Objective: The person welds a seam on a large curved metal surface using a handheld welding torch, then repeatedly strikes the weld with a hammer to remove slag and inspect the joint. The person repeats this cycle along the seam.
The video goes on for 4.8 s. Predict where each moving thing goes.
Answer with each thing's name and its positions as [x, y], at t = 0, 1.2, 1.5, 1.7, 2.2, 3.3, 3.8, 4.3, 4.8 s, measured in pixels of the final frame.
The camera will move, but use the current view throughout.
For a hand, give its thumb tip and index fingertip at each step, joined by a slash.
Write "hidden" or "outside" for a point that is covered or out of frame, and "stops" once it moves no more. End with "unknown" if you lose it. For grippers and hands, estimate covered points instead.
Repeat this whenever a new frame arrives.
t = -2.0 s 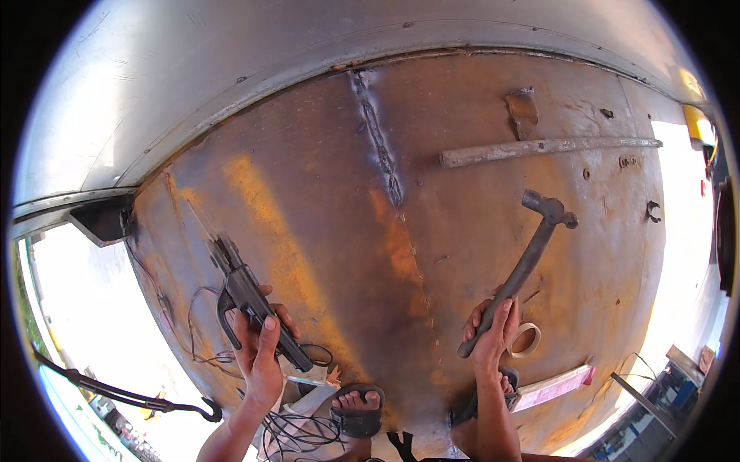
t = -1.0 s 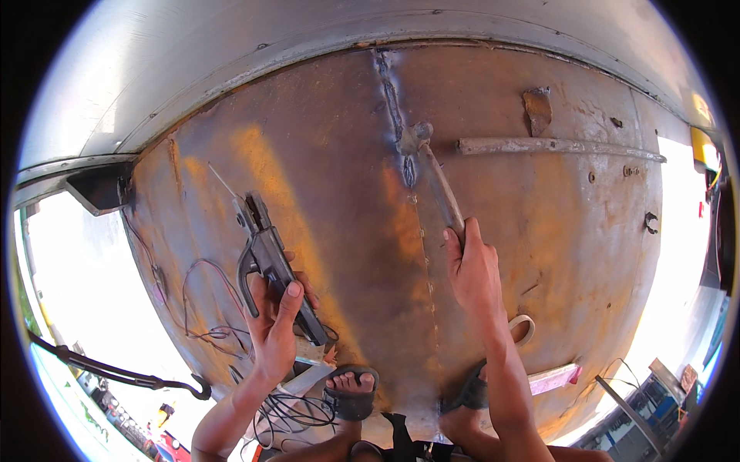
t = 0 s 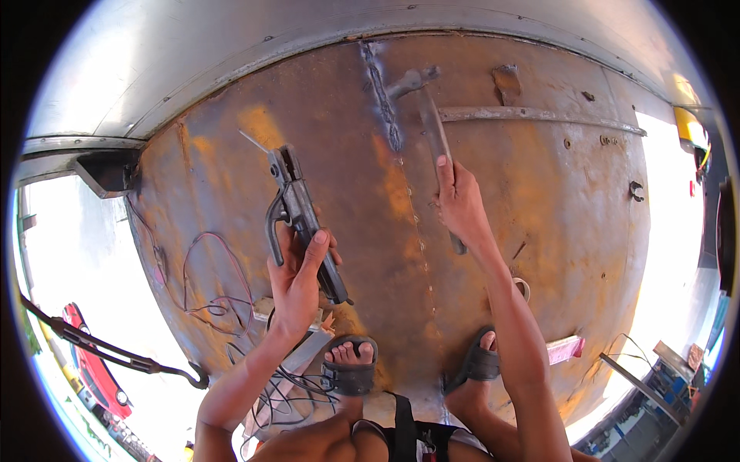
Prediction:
black welding electrode holder with rod: [302, 216] [329, 229] [333, 226] [337, 222] [333, 223] [417, 254] [443, 223] [434, 227] [424, 226]
ball-peen hammer with wooden handle: [439, 150] [440, 197] [410, 209] [447, 195] [444, 195] [505, 217] stops
left hand: [319, 233]/[316, 213] [344, 249]/[341, 225] [347, 247]/[346, 223] [351, 244]/[349, 218] [350, 244]/[346, 236] [428, 283]/[404, 276] [430, 256]/[426, 247] [416, 276]/[416, 242] [405, 243]/[412, 238]
right hand: [442, 154]/[438, 186] [446, 194]/[432, 224] [422, 204]/[415, 235] [435, 207]/[418, 232] [449, 196]/[430, 222] [492, 245]/[508, 231] [440, 247]/[455, 217] [427, 251]/[454, 217] [419, 252]/[445, 218]

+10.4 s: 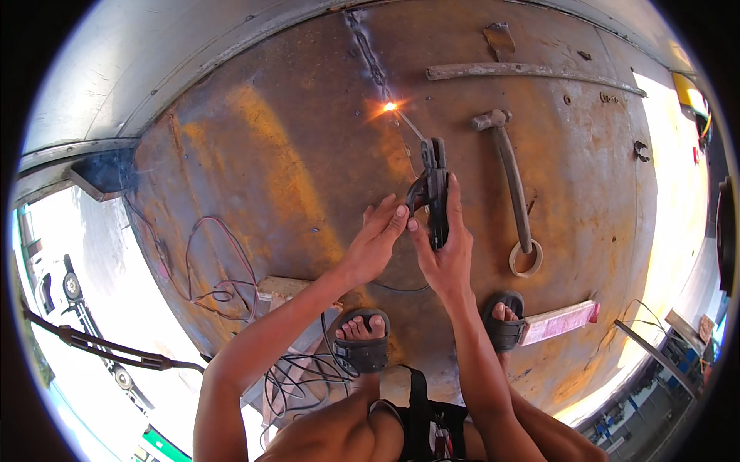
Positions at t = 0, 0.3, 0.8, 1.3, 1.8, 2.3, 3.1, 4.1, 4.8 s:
left hand: [402, 209]/[414, 202] [392, 201]/[395, 198] [392, 198]/[411, 203] stops

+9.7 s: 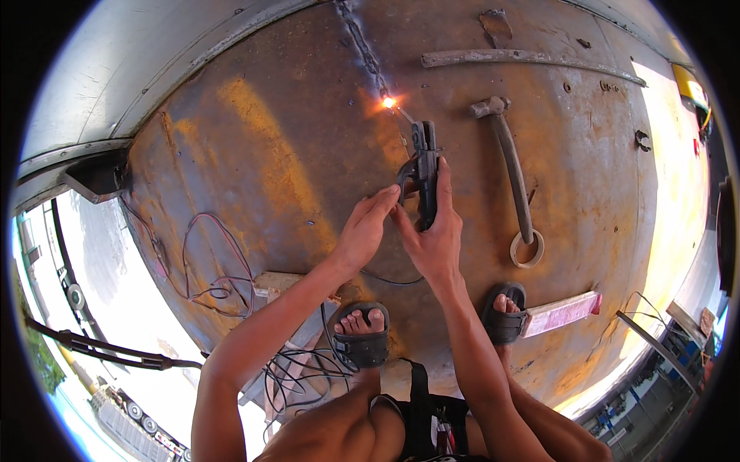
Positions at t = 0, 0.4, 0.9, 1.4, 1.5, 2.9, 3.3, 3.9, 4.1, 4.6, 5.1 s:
left hand: [393, 185]/[404, 200] [387, 188]/[392, 192] [386, 188]/[390, 192] [388, 187]/[401, 194] [387, 188]/[401, 194] [388, 184]/[396, 209] [387, 184]/[396, 206] [388, 184]/[399, 199] [389, 184]/[401, 198] [389, 185]/[400, 197] [388, 185]/[402, 190]

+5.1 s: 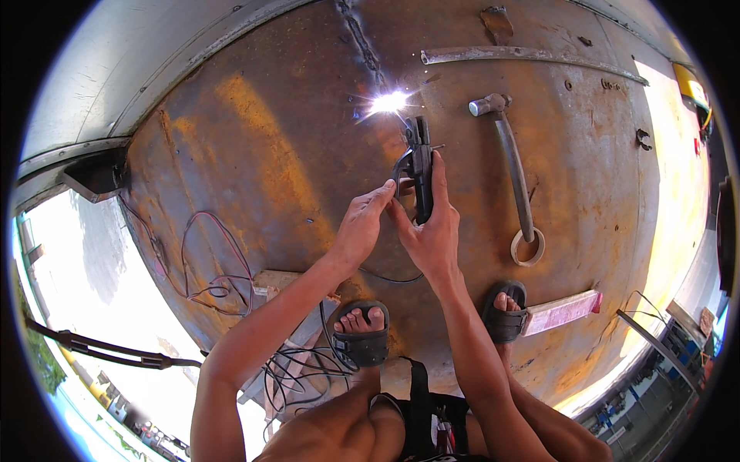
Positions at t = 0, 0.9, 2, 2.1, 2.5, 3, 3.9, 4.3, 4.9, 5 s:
black welding electrode holder with rod: [420, 167] [432, 171] [330, 180] [327, 181] [321, 186] [311, 185] [315, 182] stops
ball-peen hammer with wooden handle: [515, 163] [515, 163] [515, 163] [516, 162] [494, 171] [448, 150] [457, 138] [448, 150] [436, 154] [439, 145]
left hand: [389, 183]/[403, 188] [398, 185]/[411, 199] [329, 193]/[341, 180] [322, 194]/[333, 179] [321, 197]/[331, 183] [307, 193]/[319, 177] [314, 191]/[325, 175] stops
right hand: [391, 203]/[441, 151] [400, 203]/[453, 155] [460, 197]/[486, 163] [508, 187]/[527, 172] [484, 193]/[486, 189] [447, 179]/[464, 146] [448, 171]/[463, 142] [439, 177]/[451, 144] [436, 185]/[455, 144] [438, 181]/[458, 142]

